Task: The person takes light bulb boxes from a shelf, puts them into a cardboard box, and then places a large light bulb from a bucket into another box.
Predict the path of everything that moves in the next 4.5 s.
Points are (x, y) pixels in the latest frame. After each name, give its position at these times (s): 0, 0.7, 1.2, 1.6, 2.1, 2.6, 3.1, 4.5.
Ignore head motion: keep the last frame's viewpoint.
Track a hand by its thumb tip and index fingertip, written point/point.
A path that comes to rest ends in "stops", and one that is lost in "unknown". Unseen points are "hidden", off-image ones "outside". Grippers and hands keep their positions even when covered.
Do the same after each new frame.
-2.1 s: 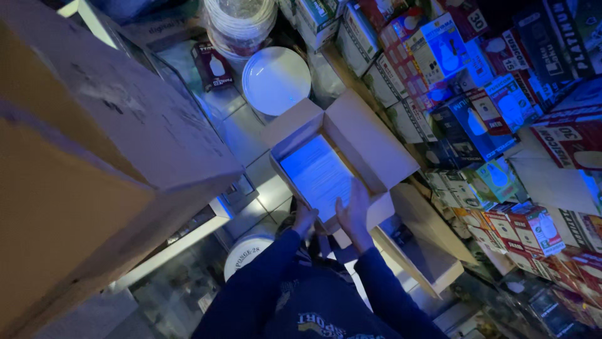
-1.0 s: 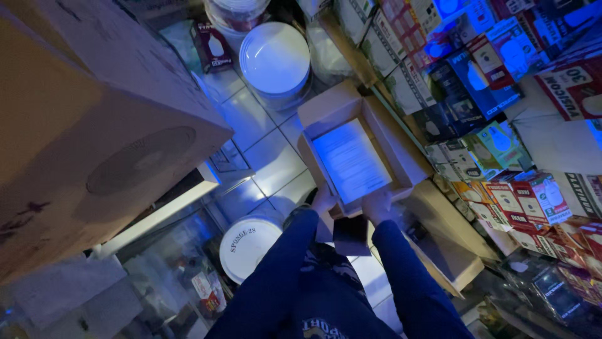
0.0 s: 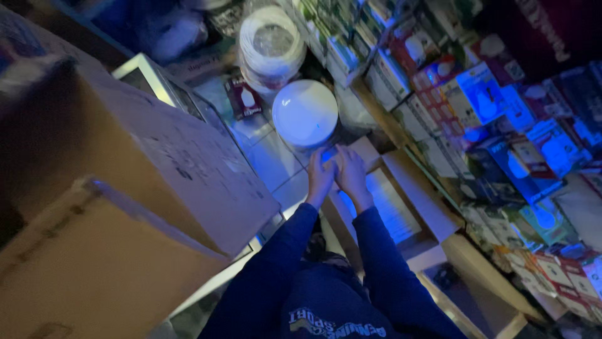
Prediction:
left hand: (332, 160)/(323, 148) (309, 123)/(298, 109) (266, 90)/(257, 83) (269, 67)/(257, 62) (222, 33)/(214, 38) (212, 55)/(208, 57) (237, 85)/(234, 89) (240, 100)/(233, 106)
right hand: (335, 165)/(340, 146) (300, 125)/(299, 111) (262, 93)/(263, 75) (266, 48)/(264, 33) (226, 1)/outside (210, 44)/(210, 37) (239, 84)/(246, 85) (243, 96)/(246, 86)

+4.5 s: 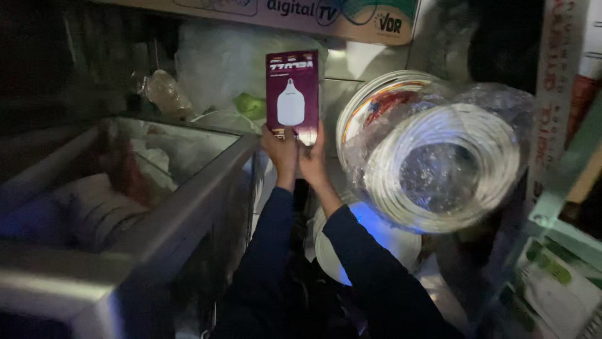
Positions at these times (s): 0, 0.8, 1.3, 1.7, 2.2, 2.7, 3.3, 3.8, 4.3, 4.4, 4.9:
purple PanaLED bulb box: (293, 94) (301, 115) (413, 278) outside outside outside outside outside outside outside outside
left hand: (290, 130)/(269, 122) (288, 194)/(256, 180) outside outside unknown
right hand: (299, 142)/(321, 122) (331, 198)/(356, 162) outside outside unknown

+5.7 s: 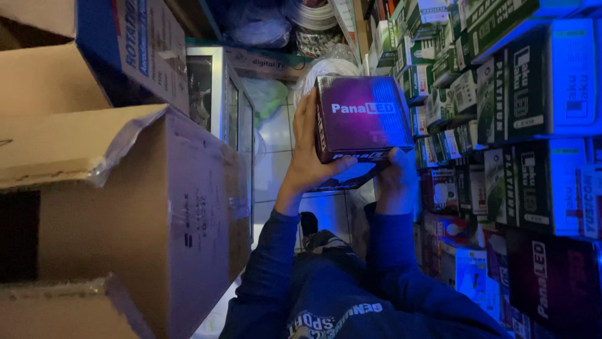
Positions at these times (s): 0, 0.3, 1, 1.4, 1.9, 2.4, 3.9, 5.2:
purple PanaLED bulb box: (361, 127) (354, 151) (360, 261) (359, 302) (360, 312) (365, 282) (374, 318) outside
left hand: (356, 162)/(311, 92) (342, 188)/(308, 110) (336, 284)/(330, 200) (339, 326)/(346, 245) outside/(354, 268) (310, 247)/(307, 222) (312, 272)/(317, 240) (328, 321)/(353, 285)
right hand: (394, 151)/(384, 122) (395, 189)/(390, 148) (386, 324)/(418, 237) outside/(389, 281) outside/(387, 297) outside/(414, 329) outside outside

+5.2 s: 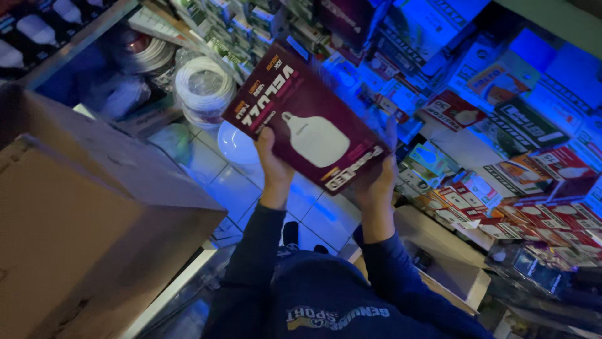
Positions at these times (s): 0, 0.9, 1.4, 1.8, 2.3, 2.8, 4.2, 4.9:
purple PanaLED bulb box: (306, 121) (413, 152) (512, 173) (581, 176) outside outside outside outside
left hand: (267, 130)/(270, 106) (373, 146)/(364, 109) (455, 198)/(451, 141) (497, 206)/(506, 159) (551, 194)/(561, 152) (576, 147)/(581, 120) outside (599, 157)/outside
right hand: (392, 161)/(389, 123) (453, 216)/(450, 154) (515, 242)/(506, 192) (573, 243)/(567, 199) outside outside outside outside

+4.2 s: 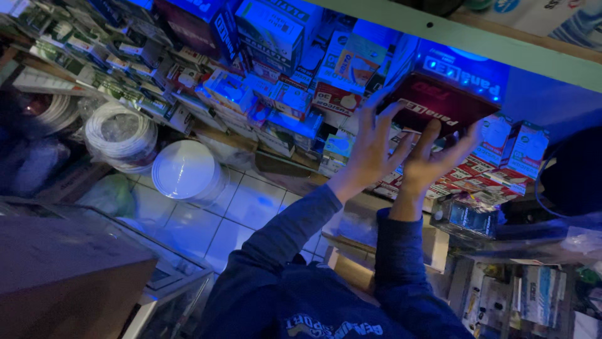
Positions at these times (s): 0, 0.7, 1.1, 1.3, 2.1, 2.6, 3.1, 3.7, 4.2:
purple PanaLED bulb box: (444, 92) (427, 85) (427, 85) (427, 85) (427, 85) hidden hidden hidden hidden
large open Sanex cardboard box: (66, 273) (66, 273) (66, 273) (66, 273) (66, 273) (66, 273) outside outside outside
left hand: (409, 136)/(399, 100) (407, 136)/(397, 91) (392, 146)/(383, 105) (389, 150)/(378, 110) (227, 209)/(184, 179) (60, 325)/outside outside outside outside
right hand: (435, 123)/(476, 118) (430, 112)/(481, 104) (416, 119)/(473, 115) (414, 125)/(472, 122) (222, 202)/(253, 144) (26, 333)/(6, 253) outside outside outside

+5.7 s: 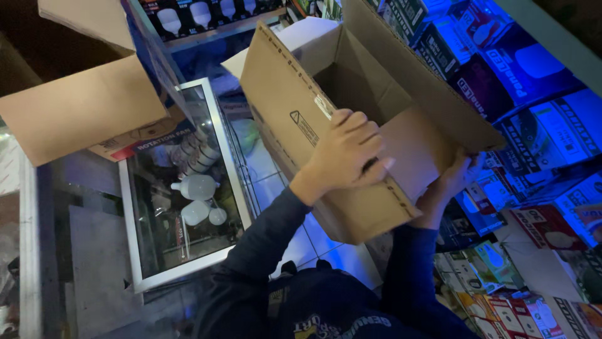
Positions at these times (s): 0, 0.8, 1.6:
large open Sanex cardboard box: (353, 118) (325, 151) (307, 175)
left hand: (392, 163)/(375, 152) (337, 189)/(329, 182) (323, 200)/(317, 189)
right hand: (461, 153)/(467, 142) (400, 191)/(404, 182) (371, 194)/(374, 193)

